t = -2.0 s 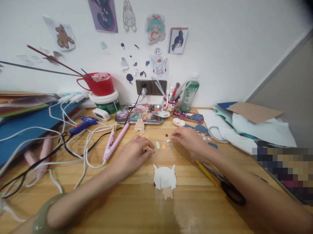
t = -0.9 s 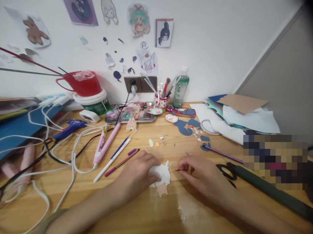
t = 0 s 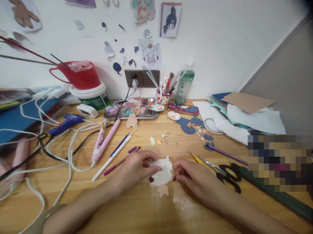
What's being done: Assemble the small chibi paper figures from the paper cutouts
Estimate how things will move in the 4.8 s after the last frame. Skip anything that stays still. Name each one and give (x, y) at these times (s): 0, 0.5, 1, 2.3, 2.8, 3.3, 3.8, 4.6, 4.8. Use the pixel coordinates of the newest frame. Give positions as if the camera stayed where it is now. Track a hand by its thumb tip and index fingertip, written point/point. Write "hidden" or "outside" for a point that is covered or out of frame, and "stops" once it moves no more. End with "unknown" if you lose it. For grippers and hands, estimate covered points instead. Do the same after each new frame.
white paper hair cutout with ears: (161, 164) (160, 162) (161, 162) (161, 162) (161, 161) (154, 145) (151, 142) stops
left hand: (162, 168)/(160, 164) (162, 165)/(158, 162) (162, 165)/(158, 162) (161, 165)/(158, 162) (161, 163)/(157, 161) (154, 148)/(151, 145) (151, 145)/(148, 143) stops
right hand: (180, 175)/(176, 176) (178, 175)/(180, 176) (177, 179)/(175, 180) (175, 180)/(173, 179) (178, 172)/(179, 176) (154, 181)/(149, 182) (152, 177)/(149, 182) (155, 182)/(151, 186) (154, 182)/(151, 186)

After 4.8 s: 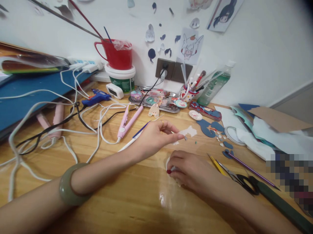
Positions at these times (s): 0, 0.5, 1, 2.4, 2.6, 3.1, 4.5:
white paper hair cutout with ears: (186, 133) (184, 132) (183, 131) (183, 130) (183, 127) (182, 151) (179, 151)
left hand: (185, 136)/(178, 133) (185, 135)/(177, 133) (184, 133)/(177, 132) (184, 133)/(177, 132) (182, 130)/(174, 129) (177, 154)/(176, 150) (174, 154)/(175, 151)
right hand: (174, 172)/(171, 174) (185, 174)/(173, 176) (180, 168)/(169, 171) (173, 172)/(170, 174) (186, 165)/(181, 164) (203, 159)/(197, 161) (192, 172)/(191, 172)

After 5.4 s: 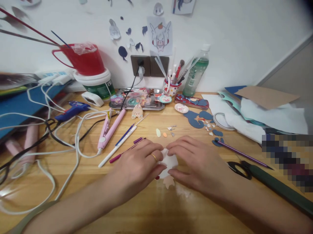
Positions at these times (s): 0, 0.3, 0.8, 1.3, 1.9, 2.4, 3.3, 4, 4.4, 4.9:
white paper hair cutout with ears: (166, 158) (162, 160) (159, 162) (160, 162) (158, 166) (155, 171) (155, 157) (144, 162) (137, 164) (144, 163)
small dark red paper oval: hidden hidden (179, 171) (179, 174) (179, 174) (179, 169) (176, 180) (171, 172) (171, 174) (176, 178)
left hand: (163, 164)/(163, 162) (160, 161)/(162, 155) (151, 164)/(160, 153) (153, 162)/(161, 159) (155, 172)/(157, 158) (154, 162)/(153, 161) (150, 153)/(146, 148) (133, 158)/(138, 152) (137, 155)/(147, 151) (150, 168)/(156, 168)
right hand: (171, 168)/(169, 157) (175, 161)/(168, 154) (182, 165)/(179, 162) (185, 171)/(183, 174) (183, 172)/(184, 175) (181, 170)/(183, 173) (177, 179)/(179, 181) (172, 168)/(172, 170) (172, 172)/(173, 174) (178, 178)/(180, 182)

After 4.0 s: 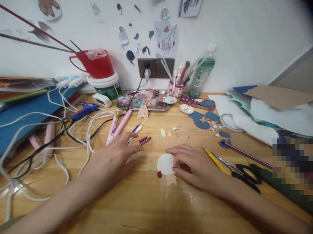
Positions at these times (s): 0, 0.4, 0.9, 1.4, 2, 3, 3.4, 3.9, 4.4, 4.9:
white paper hair cutout with ears: (149, 160) (143, 162) (149, 161) (144, 160) stops
small dark red paper oval: (175, 172) (176, 173) (181, 177) (181, 178) (181, 178) (181, 179) (183, 180) stops
small dark red paper oval: (159, 174) (159, 174) (159, 174) (167, 181) (167, 178) (167, 178) (166, 178) (166, 184) (165, 190) (165, 191)
left hand: (139, 155)/(143, 151) (143, 153)/(152, 150) (155, 166)/(161, 167) (166, 181)/(166, 182) (166, 181)/(168, 179) (167, 180)/(167, 178) (167, 181)/(166, 179) (168, 194)/(171, 194) (174, 222)/(179, 205) (173, 224)/(182, 208)
right hand: (176, 168)/(176, 169) (176, 171)/(177, 173) (182, 178)/(185, 181) (183, 177)/(185, 181) (183, 178)/(185, 180) (184, 178)/(184, 182) (184, 182)/(181, 182) (184, 182)/(183, 182) (184, 182)/(186, 183) (186, 182)/(185, 185)

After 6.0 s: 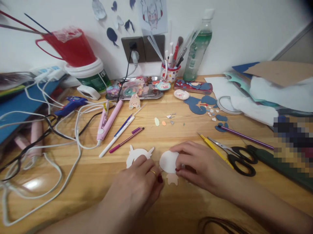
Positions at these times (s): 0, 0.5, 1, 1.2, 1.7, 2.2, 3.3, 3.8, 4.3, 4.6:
small dark red paper oval: (178, 169) (177, 170) (178, 170) (178, 169) (178, 170) (178, 169) (178, 169) (178, 169) (179, 167) (184, 171)
small dark red paper oval: (160, 179) (160, 168) (162, 165) (163, 165) (163, 167) stops
left hand: (160, 178)/(160, 181) (157, 164)/(157, 169) (157, 159)/(157, 163) (160, 165)/(157, 166) (160, 165)/(163, 170) (159, 164)/(159, 166) (161, 169)/(160, 169) (156, 159)/(163, 159) (169, 160)/(169, 167) (172, 159)/(169, 169)
right hand: (179, 168)/(180, 170) (179, 168)/(177, 169) (178, 168)/(175, 168) (178, 168)/(177, 169) (178, 168)/(177, 168) (178, 168)/(179, 169) (178, 168)/(179, 169) (178, 169)/(178, 170) (182, 164)/(182, 167) (188, 167)/(186, 173)

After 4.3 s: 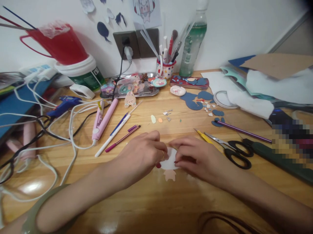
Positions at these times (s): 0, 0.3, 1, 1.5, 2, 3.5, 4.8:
left hand: (165, 157)/(166, 164) (168, 156)/(166, 165) (164, 155)/(169, 165) (165, 157)/(168, 165) (166, 158)/(166, 165) (167, 159)/(165, 165) (156, 140)/(165, 148)
right hand: (179, 160)/(178, 163) (185, 163)/(183, 169) (179, 168)/(179, 165) (183, 164)/(179, 164) (186, 163)/(183, 163) (185, 165)/(178, 166) (189, 157)/(185, 161)

